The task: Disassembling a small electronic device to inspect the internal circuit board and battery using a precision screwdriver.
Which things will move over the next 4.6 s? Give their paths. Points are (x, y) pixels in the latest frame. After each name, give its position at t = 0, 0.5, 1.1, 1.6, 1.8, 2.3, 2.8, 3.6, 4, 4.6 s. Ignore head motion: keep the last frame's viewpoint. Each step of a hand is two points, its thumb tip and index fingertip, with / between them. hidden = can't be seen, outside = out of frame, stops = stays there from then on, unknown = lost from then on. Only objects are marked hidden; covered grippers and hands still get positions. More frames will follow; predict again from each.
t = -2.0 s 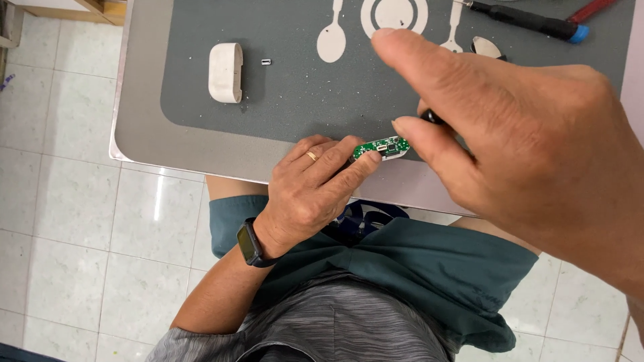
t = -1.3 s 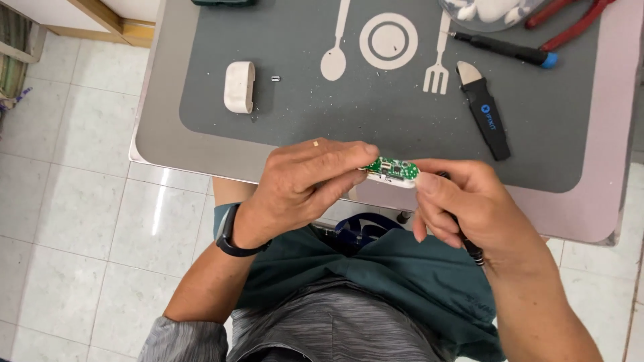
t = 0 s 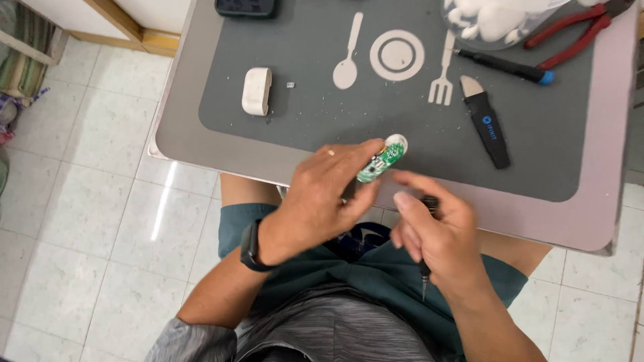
white earbud case insert with green circuit board: (382, 159) (376, 168) (378, 170) (378, 171) (377, 170) (382, 167) (384, 167) (375, 154) stops
black precision screwdriver with silver rings: (428, 246) (428, 189) (429, 189) (429, 191) (429, 192) (436, 189) (440, 189) (487, 155) (460, 75) (428, 71)
left hand: (374, 177)/(380, 144) (372, 175)/(385, 151) (371, 173)/(384, 158) (370, 177)/(386, 152) (365, 175)/(382, 141) (373, 168)/(385, 161) (376, 174)/(386, 159) (371, 162)/(376, 146) stops
right hand: (400, 195)/(389, 177) (394, 179)/(391, 161) (394, 182)/(395, 164) (396, 182)/(398, 167) (396, 182)/(398, 169) (398, 186)/(406, 155) (409, 175)/(408, 154) (486, 144)/(504, 113) (455, 61)/(471, 36) (424, 57)/(434, 36)

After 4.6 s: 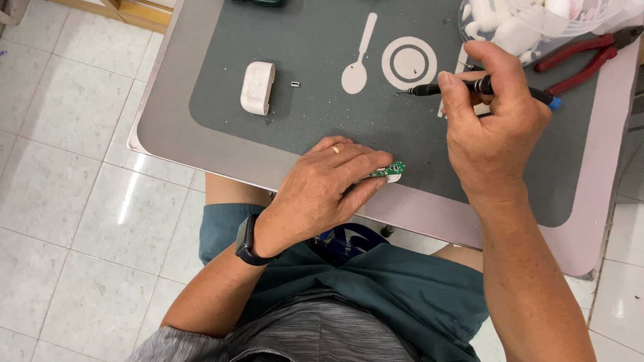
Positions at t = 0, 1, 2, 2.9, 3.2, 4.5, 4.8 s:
white earbud case insert with green circuit board: (388, 172) (393, 176) (390, 177) (393, 177) (397, 176) (400, 169) (404, 171)
black precision screwdriver with silver rings: (453, 87) (489, 187) (480, 183) (473, 187) (471, 185) (488, 200) (481, 198)
left hand: (384, 178)/(390, 160) (390, 182)/(395, 168) (390, 184)/(392, 166) (391, 183)/(394, 168) (387, 181)/(397, 173) (406, 171)/(401, 172) (402, 173)/(402, 168)
right hand: (450, 72)/(465, 52) (511, 164)/(544, 148) (487, 154)/(528, 137) (471, 157)/(517, 146) (466, 152)/(513, 141) (511, 187)/(546, 175) (504, 187)/(538, 176)

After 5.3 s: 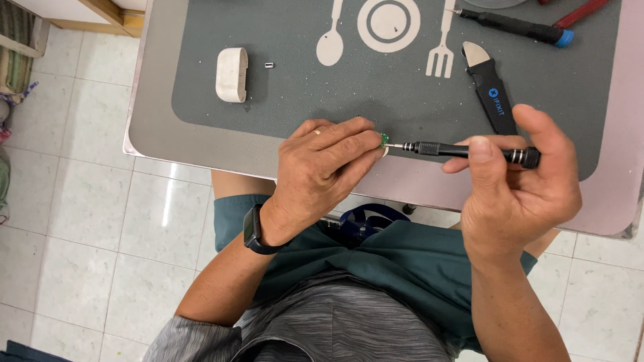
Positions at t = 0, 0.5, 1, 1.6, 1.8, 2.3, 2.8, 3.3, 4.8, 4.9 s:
black precision screwdriver with silver rings: (463, 151) (468, 154) (469, 152) (465, 153) (462, 149) (476, 150) (452, 169) (440, 168) (441, 158) (441, 158)
right hand: (485, 133)/(520, 111) (492, 135)/(529, 117) (493, 131)/(526, 111) (486, 130)/(518, 112) (478, 126)/(511, 99) (498, 124)/(545, 96) (470, 157)/(509, 139) (452, 157)/(490, 144) (454, 144)/(491, 126) (456, 143)/(489, 123)

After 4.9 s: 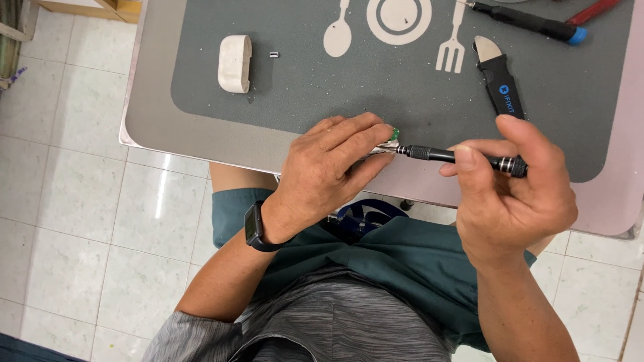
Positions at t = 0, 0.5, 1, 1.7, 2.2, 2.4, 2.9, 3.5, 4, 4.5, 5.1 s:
black precision screwdriver with silver rings: (453, 156) (455, 158) (450, 155) (451, 169) (437, 178) (444, 171) (444, 171) (451, 178) (442, 174) (446, 165) (448, 161)
right hand: (469, 141)/(505, 121) (471, 144)/(511, 125) (467, 138)/(498, 119) (471, 154)/(507, 138) (455, 173)/(466, 174) (472, 166)/(489, 165) (469, 163)/(487, 156) (481, 171)/(500, 172) (464, 167)/(482, 168) (471, 153)/(487, 151) (474, 146)/(486, 142)

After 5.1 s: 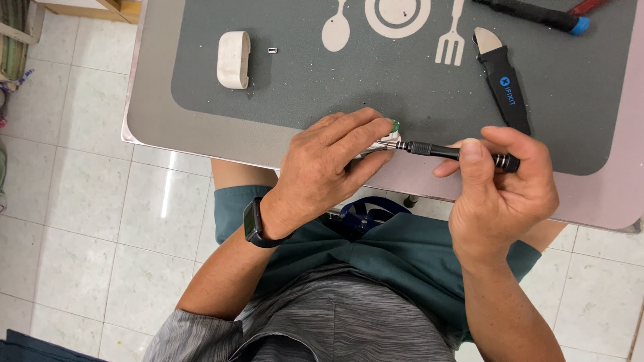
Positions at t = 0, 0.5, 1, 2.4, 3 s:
white earbud case insert with green circuit board: (384, 140) (384, 141) (380, 143) (381, 147) (351, 135)
black precision screwdriver with silver rings: (447, 153) (448, 152) (461, 163) (445, 166) (446, 182)
left hand: (390, 148)/(386, 125) (390, 150)/(387, 125) (384, 159)/(387, 119) (380, 157)/(392, 134) (342, 156)/(342, 83)
right hand: (473, 138)/(486, 133) (476, 138)/(488, 131) (510, 148)/(506, 134) (483, 154)/(473, 148) (496, 188)/(512, 166)

